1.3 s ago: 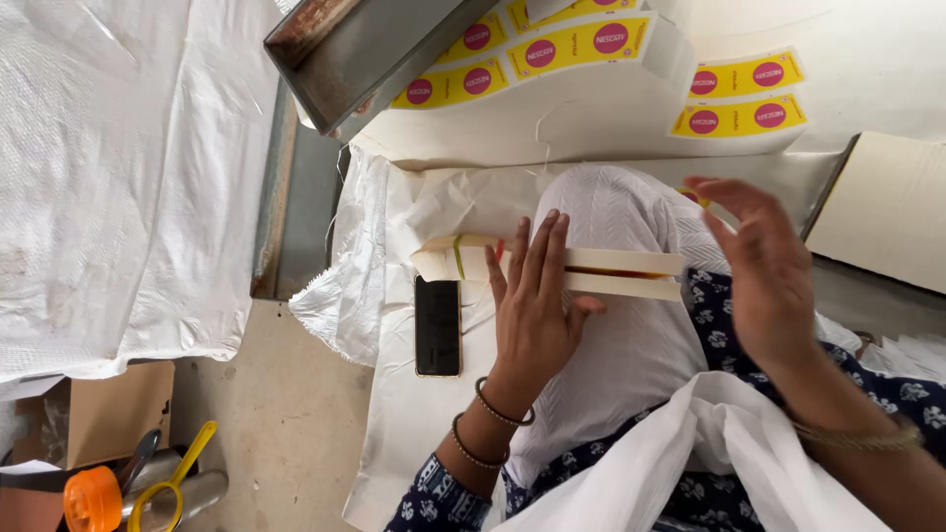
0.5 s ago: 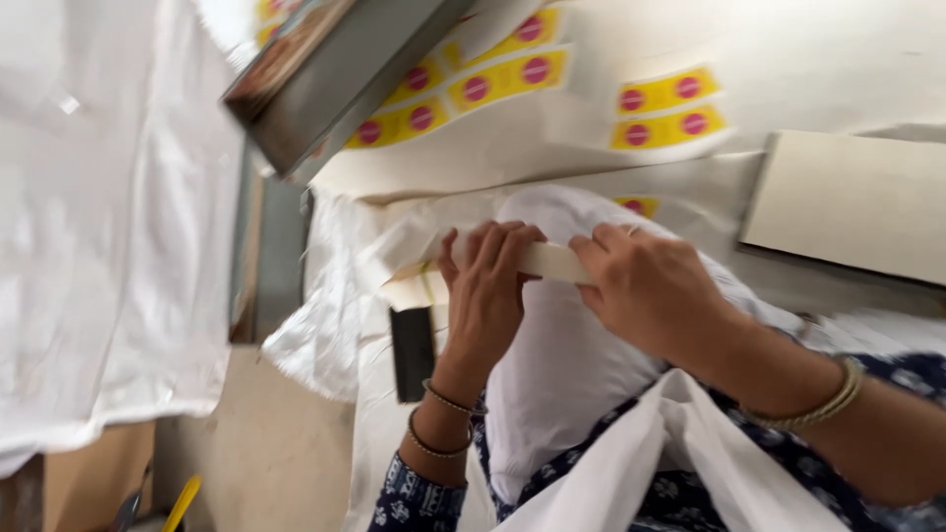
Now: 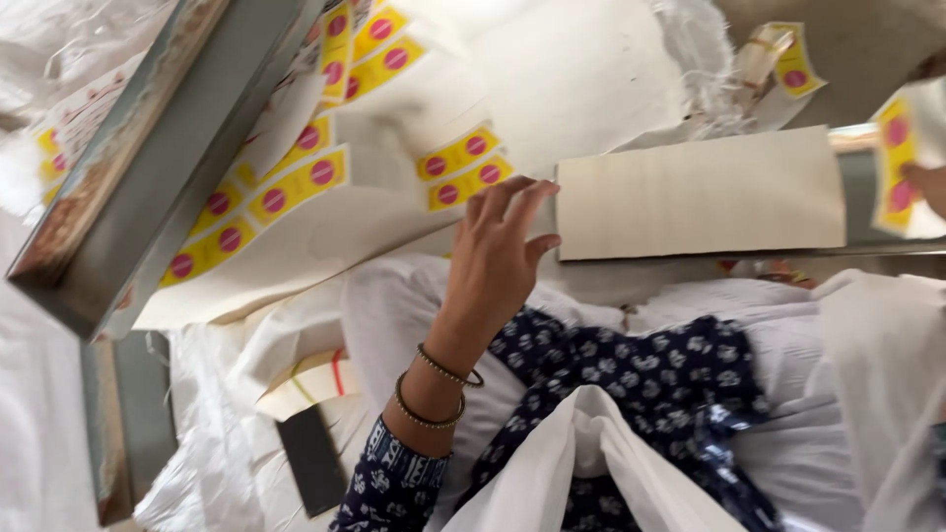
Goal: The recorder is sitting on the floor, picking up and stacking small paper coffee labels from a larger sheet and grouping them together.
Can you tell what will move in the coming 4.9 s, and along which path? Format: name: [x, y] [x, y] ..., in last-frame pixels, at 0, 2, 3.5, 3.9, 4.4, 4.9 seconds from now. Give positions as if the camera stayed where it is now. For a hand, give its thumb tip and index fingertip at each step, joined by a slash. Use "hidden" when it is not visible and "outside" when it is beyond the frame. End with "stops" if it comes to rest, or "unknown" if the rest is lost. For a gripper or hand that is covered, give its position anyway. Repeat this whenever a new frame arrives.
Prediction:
stack of yellow coffee labels: [463, 168] [471, 153] [432, 153] [410, 158] [425, 166] [503, 125]
left hand: [554, 236]/[547, 180] [501, 153]/[487, 133] [281, 125]/[287, 117] [278, 123]/[281, 113] [276, 119]/[279, 109] [467, 107]/[452, 117]

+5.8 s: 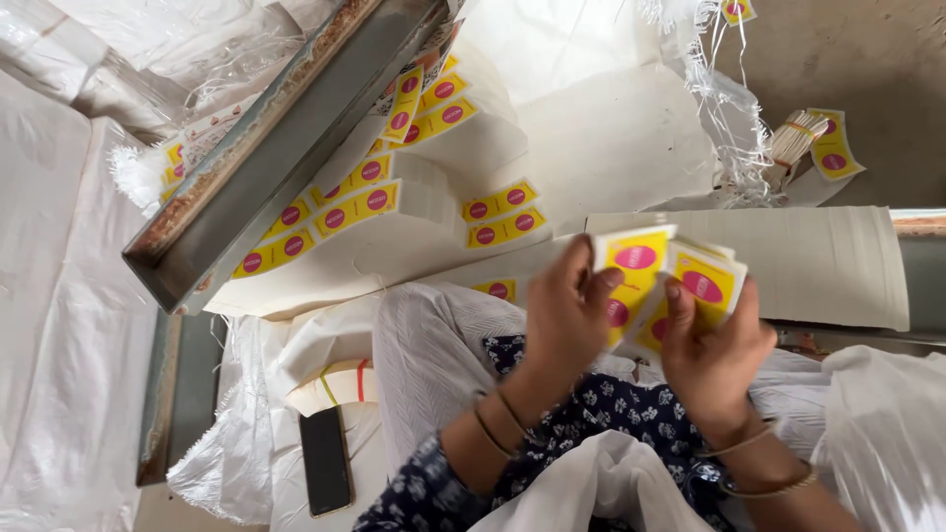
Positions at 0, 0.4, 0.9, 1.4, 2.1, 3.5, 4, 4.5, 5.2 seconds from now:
stack of yellow coffee labels: [662, 290] [690, 291] [811, 265] [625, 283] [383, 365] [387, 356] [408, 345] outside [886, 235]
left hand: [624, 281]/[610, 274] [651, 269]/[640, 254] [538, 225]/[542, 234] [599, 276]/[580, 238] [289, 419]/[324, 367] [382, 374]/[354, 331] [394, 359]/[389, 342] [527, 262]/[521, 222] [897, 281]/[890, 200]
right hand: [673, 280]/[696, 276] [718, 277]/[721, 269] [799, 245]/[798, 237] [652, 276]/[619, 263] [400, 372]/[378, 337] [417, 361]/[400, 325] [414, 360]/[402, 329] [942, 208]/[935, 204] [920, 221]/[928, 212]

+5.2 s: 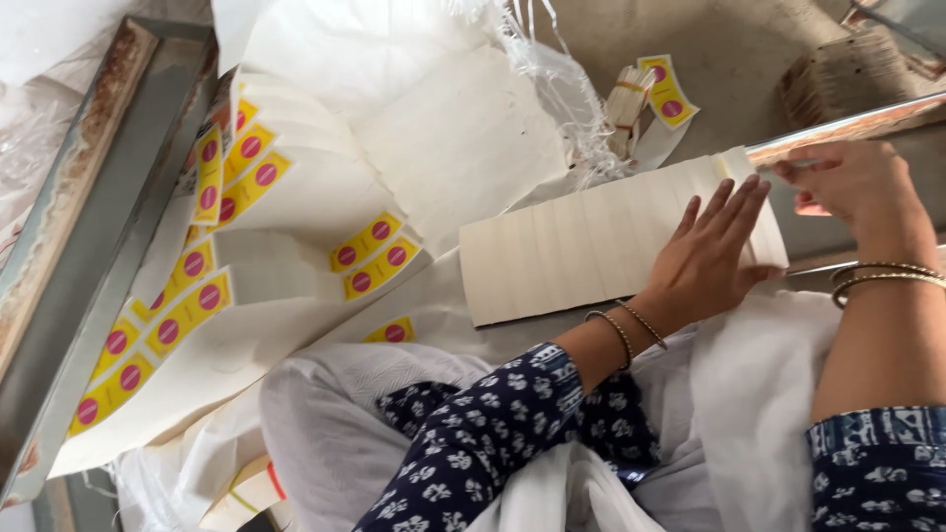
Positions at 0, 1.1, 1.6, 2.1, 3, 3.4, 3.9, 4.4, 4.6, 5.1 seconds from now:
stack of yellow coffee labels: [372, 256] [372, 256] [372, 256] [352, 262] [352, 273] [355, 265] [362, 271] [365, 276] [336, 285] [360, 276]
left hand: [776, 266]/[749, 184] [749, 285]/[726, 194] [416, 269]/[387, 229] [371, 261]/[358, 246] [196, 272]/[194, 257] [199, 271]/[194, 258] [194, 278]/[188, 263] stops
right hand: [779, 178]/[783, 165] [755, 206]/[752, 204] unknown

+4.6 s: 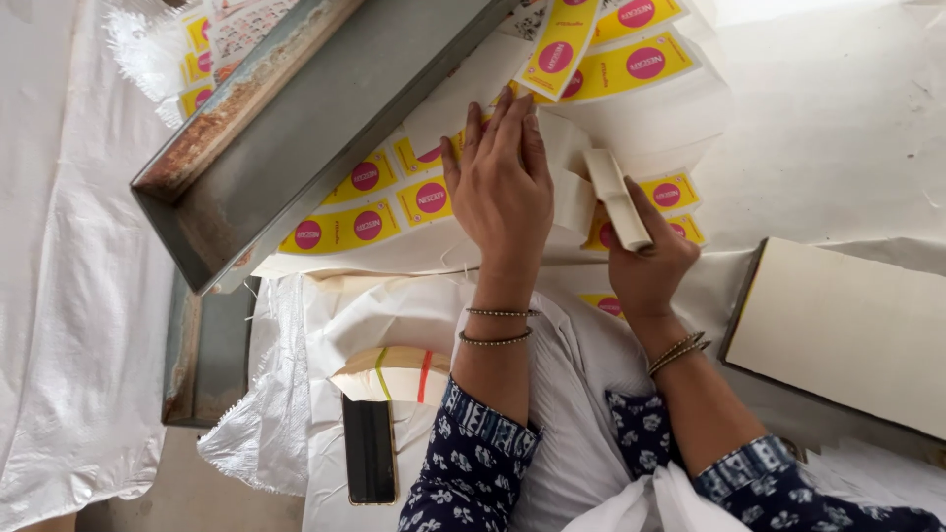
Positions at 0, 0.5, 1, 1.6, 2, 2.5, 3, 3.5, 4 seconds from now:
stack of yellow coffee labels: [616, 199] [651, 204] [644, 206] [748, 226] [626, 385] [629, 445] outside outside outside
left hand: [530, 122]/[523, 100] [531, 123]/[524, 99] [527, 122]/[522, 97] [552, 133]/[538, 95] [557, 366]/[565, 335] [613, 425]/[603, 394] outside/[845, 524] [793, 504]/[785, 480] outside/[818, 510]
right hand: [620, 217]/[636, 187] [639, 209]/[658, 192] [635, 213]/[659, 188] [735, 234]/[770, 181] [622, 369]/[663, 329] [637, 439]/[653, 412] outside/[916, 513] outside/[895, 509] [929, 507]/[891, 471]

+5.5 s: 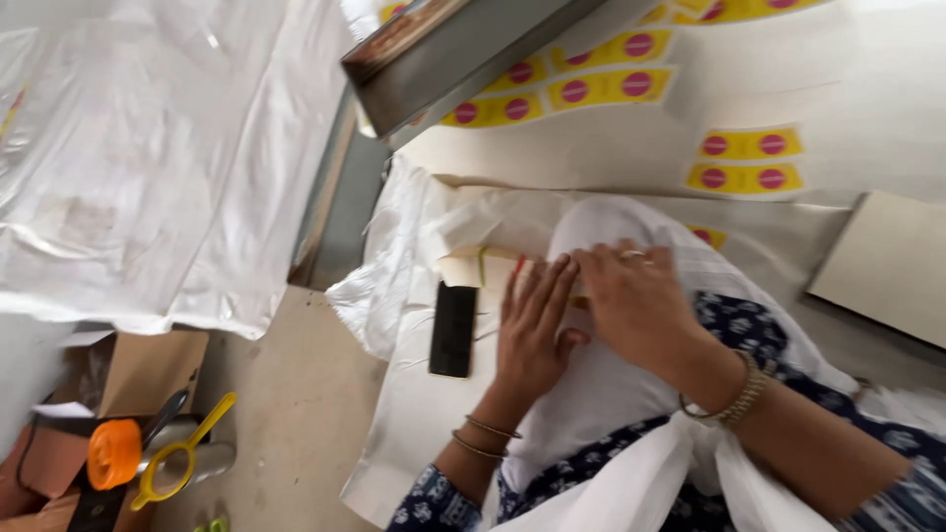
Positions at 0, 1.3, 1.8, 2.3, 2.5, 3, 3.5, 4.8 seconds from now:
stack of yellow coffee labels: [588, 284] [590, 294] [595, 293] [583, 280] [583, 278] [636, 270] outside hidden
left hand: [584, 337]/[562, 270] [602, 314]/[575, 250] [582, 305]/[591, 261] [504, 298]/[535, 247] [509, 291]/[526, 243] [601, 277]/[610, 241] outside outside
right hand: [581, 302]/[578, 258] [677, 260]/[637, 234] [605, 322]/[603, 264] [595, 299]/[596, 251] [579, 298]/[593, 253] [647, 297]/[655, 250] outside unknown

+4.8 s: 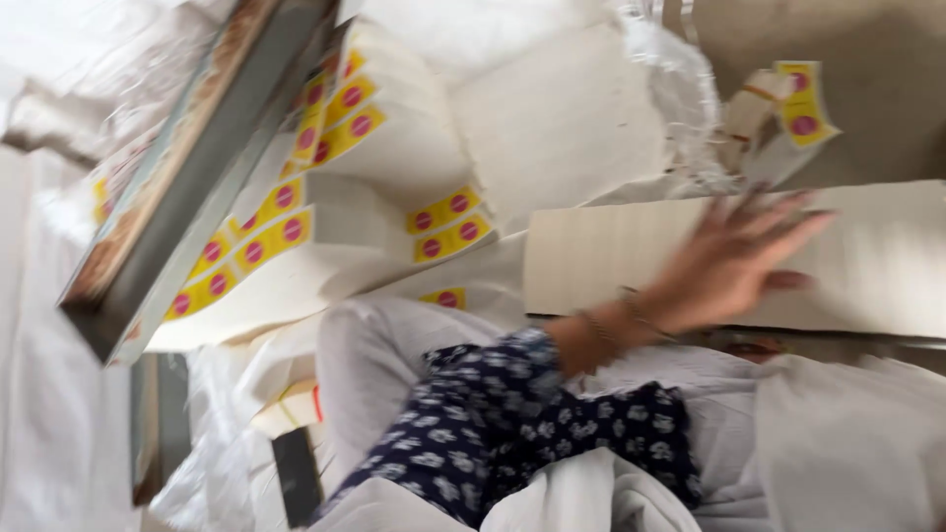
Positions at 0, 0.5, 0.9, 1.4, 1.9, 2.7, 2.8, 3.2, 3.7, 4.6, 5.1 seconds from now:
stack of yellow coffee labels: [446, 226] [446, 226] [464, 232] [468, 242] [452, 224] [443, 214] [459, 216] [451, 210] [469, 221] [463, 209] [550, 192]
left hand: [811, 285]/[826, 212] [509, 248]/[487, 200] [483, 230]/[470, 203] [475, 232]/[470, 217] [457, 237]/[442, 199] [320, 176]/[314, 168] [321, 177]/[315, 169] [320, 174]/[306, 167] [332, 175]/[315, 165] stops

